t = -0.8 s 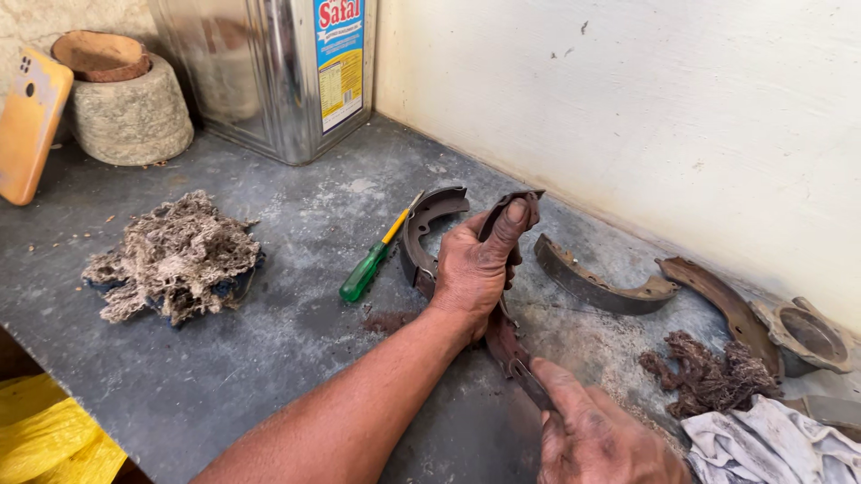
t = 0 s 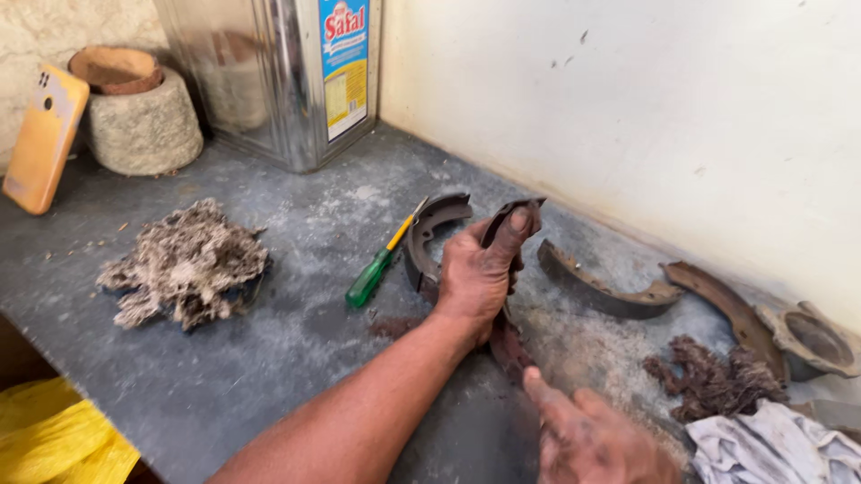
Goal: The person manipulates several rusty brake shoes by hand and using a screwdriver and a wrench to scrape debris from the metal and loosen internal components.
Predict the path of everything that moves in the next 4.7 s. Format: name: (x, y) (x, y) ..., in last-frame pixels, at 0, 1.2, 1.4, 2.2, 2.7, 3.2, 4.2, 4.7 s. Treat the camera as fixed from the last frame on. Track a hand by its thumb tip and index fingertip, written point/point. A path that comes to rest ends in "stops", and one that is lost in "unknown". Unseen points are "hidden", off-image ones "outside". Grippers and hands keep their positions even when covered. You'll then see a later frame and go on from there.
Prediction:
right hand: (540, 416)/(534, 410) (561, 419)/(537, 364) (543, 413)/(518, 371) (560, 418)/(538, 381) (558, 422)/(540, 367) (540, 422)/(517, 374) (567, 410)/(560, 386) (558, 413)/(545, 390)

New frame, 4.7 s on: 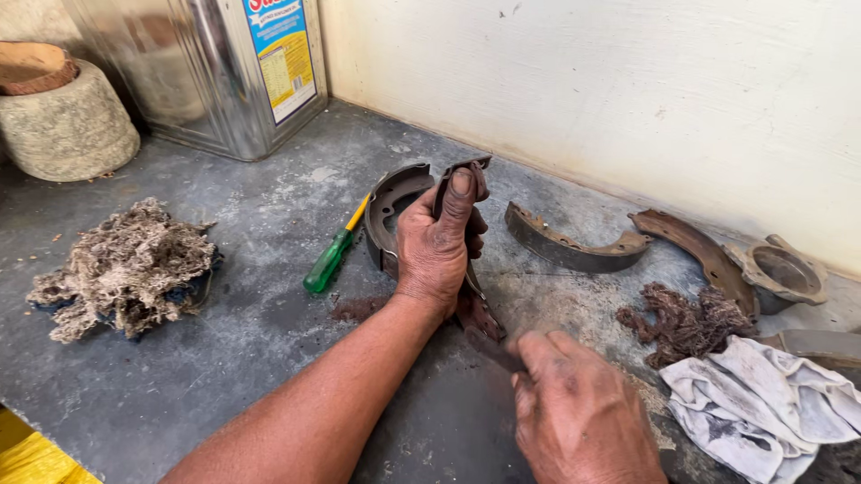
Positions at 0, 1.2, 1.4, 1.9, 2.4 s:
thin metal scraper blade: (503, 356) (586, 407) (589, 418) (546, 357) (531, 356)
left hand: (463, 179)/(480, 203) (448, 184)/(475, 198) (448, 188)/(478, 195) (437, 176)/(481, 190) (437, 173)/(483, 197)
right hand: (529, 378)/(515, 357) (527, 368)/(532, 369) (532, 383)/(531, 373) (540, 373)/(543, 351) (550, 376)/(547, 370)

